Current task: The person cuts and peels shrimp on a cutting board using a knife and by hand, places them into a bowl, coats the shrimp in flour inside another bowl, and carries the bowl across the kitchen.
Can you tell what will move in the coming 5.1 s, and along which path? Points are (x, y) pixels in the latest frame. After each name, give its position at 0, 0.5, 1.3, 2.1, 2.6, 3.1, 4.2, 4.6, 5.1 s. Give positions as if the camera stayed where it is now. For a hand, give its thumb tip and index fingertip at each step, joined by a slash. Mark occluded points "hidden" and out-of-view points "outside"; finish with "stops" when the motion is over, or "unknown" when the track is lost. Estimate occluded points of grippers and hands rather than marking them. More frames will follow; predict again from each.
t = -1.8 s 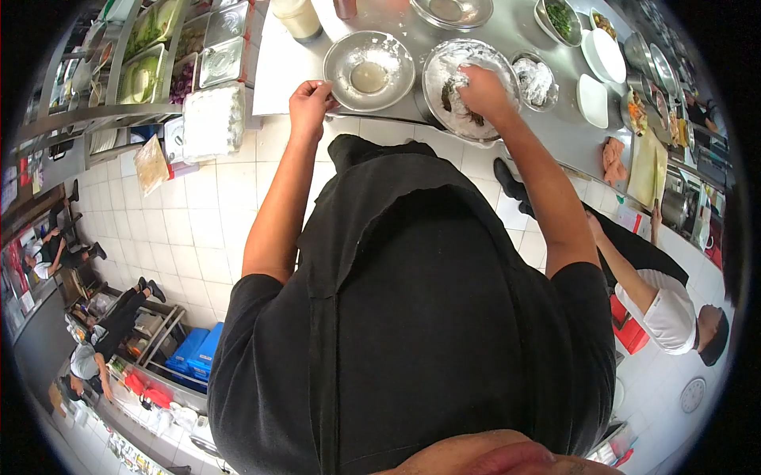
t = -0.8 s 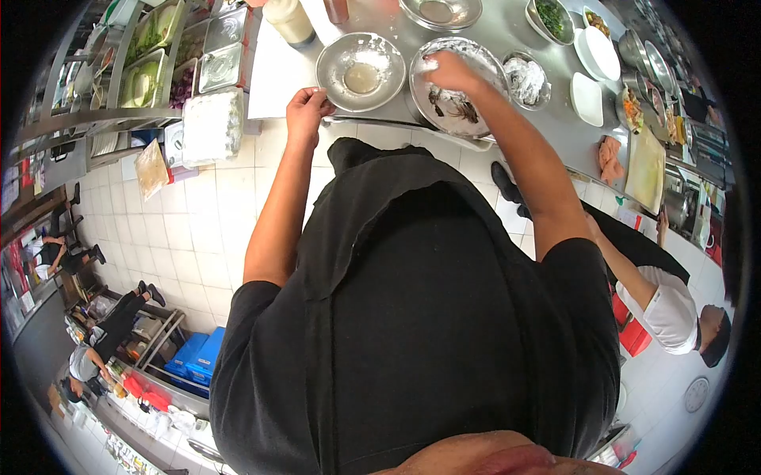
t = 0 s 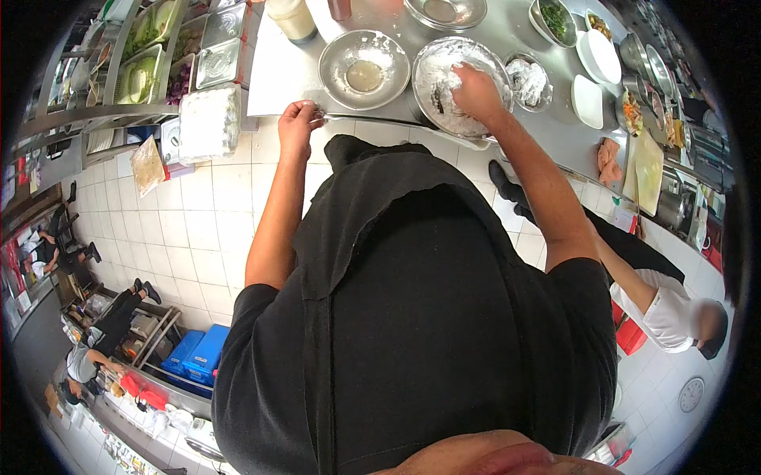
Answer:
handful of flour-coated shrimp: (447, 88) (451, 77) (447, 84) (444, 80) (457, 76) (457, 80) (441, 76) (465, 75) (535, 79)
left hand: (310, 103)/(312, 105) (308, 112)/(310, 113) (308, 115)/(310, 117) (326, 87)/(325, 84) (454, 74)/(462, 61) (444, 76)/(456, 65) (447, 55)/(455, 35) (450, 32)/(452, 18) (514, 43)/(509, 34)
right hand: (459, 87)/(450, 69) (466, 77)/(474, 56) (456, 87)/(458, 62) (451, 90)/(459, 65) (451, 91)/(460, 84) (456, 88)/(460, 85) (452, 83)/(446, 67) (479, 74)/(481, 60) (542, 88)/(545, 79)

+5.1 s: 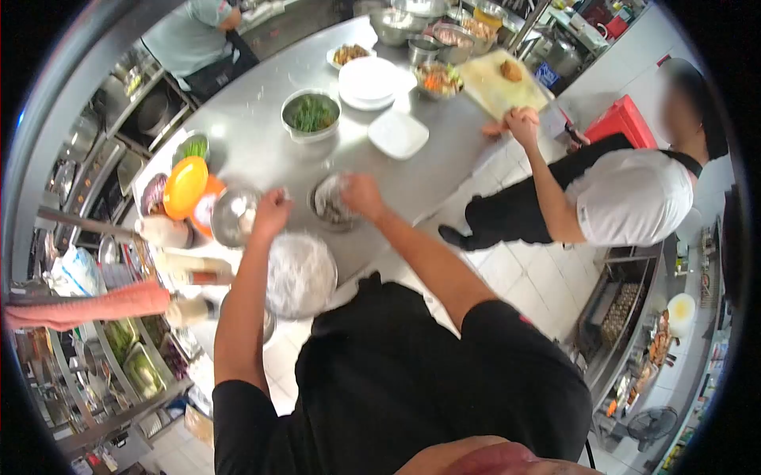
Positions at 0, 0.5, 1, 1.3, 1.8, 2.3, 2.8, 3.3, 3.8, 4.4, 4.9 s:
small steel bowl of floured shrimp: (339, 202) (339, 202) (369, 194) (432, 230) (559, 304) (604, 301) (632, 261) (641, 214) (632, 163) (624, 109) (607, 86)
left hand: (291, 202)/(286, 194) (317, 198)/(316, 199) (345, 192)/(341, 189) (406, 223)/(402, 217) (543, 296)/(543, 290) (594, 290)/(594, 286) (626, 251)/(626, 247) (637, 209)/(636, 206) (620, 161)/(620, 158) (618, 110)/(617, 108) (603, 88)/(602, 86)
right hand: (346, 194)/(343, 182) (347, 195)/(347, 180) (386, 189)/(392, 172) (448, 232)/(459, 210) (573, 311)/(580, 299) (619, 306)/(620, 301) (639, 271)/(644, 267) (645, 220)/(646, 216) (641, 166)/(640, 163) (628, 109)/(625, 103) (609, 85)/(606, 81)

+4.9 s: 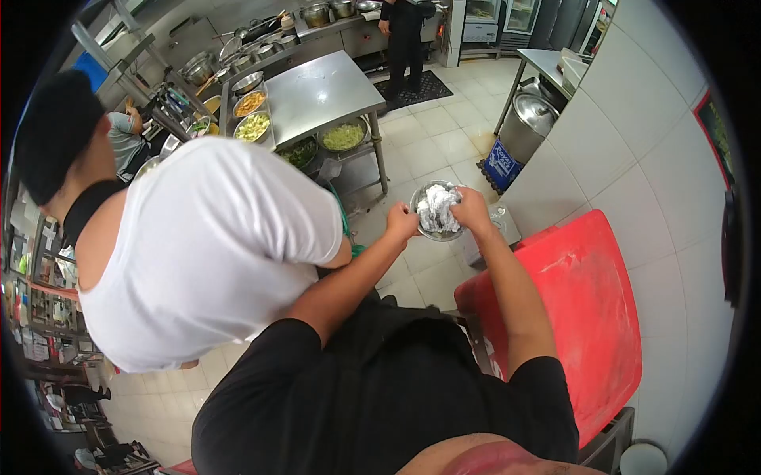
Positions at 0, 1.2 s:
small steel bowl of floured shrimp: (439, 210) (441, 106)
left hand: (418, 217)/(413, 212) (424, 110)/(420, 108)
right hand: (454, 204)/(452, 192) (453, 101)/(456, 95)

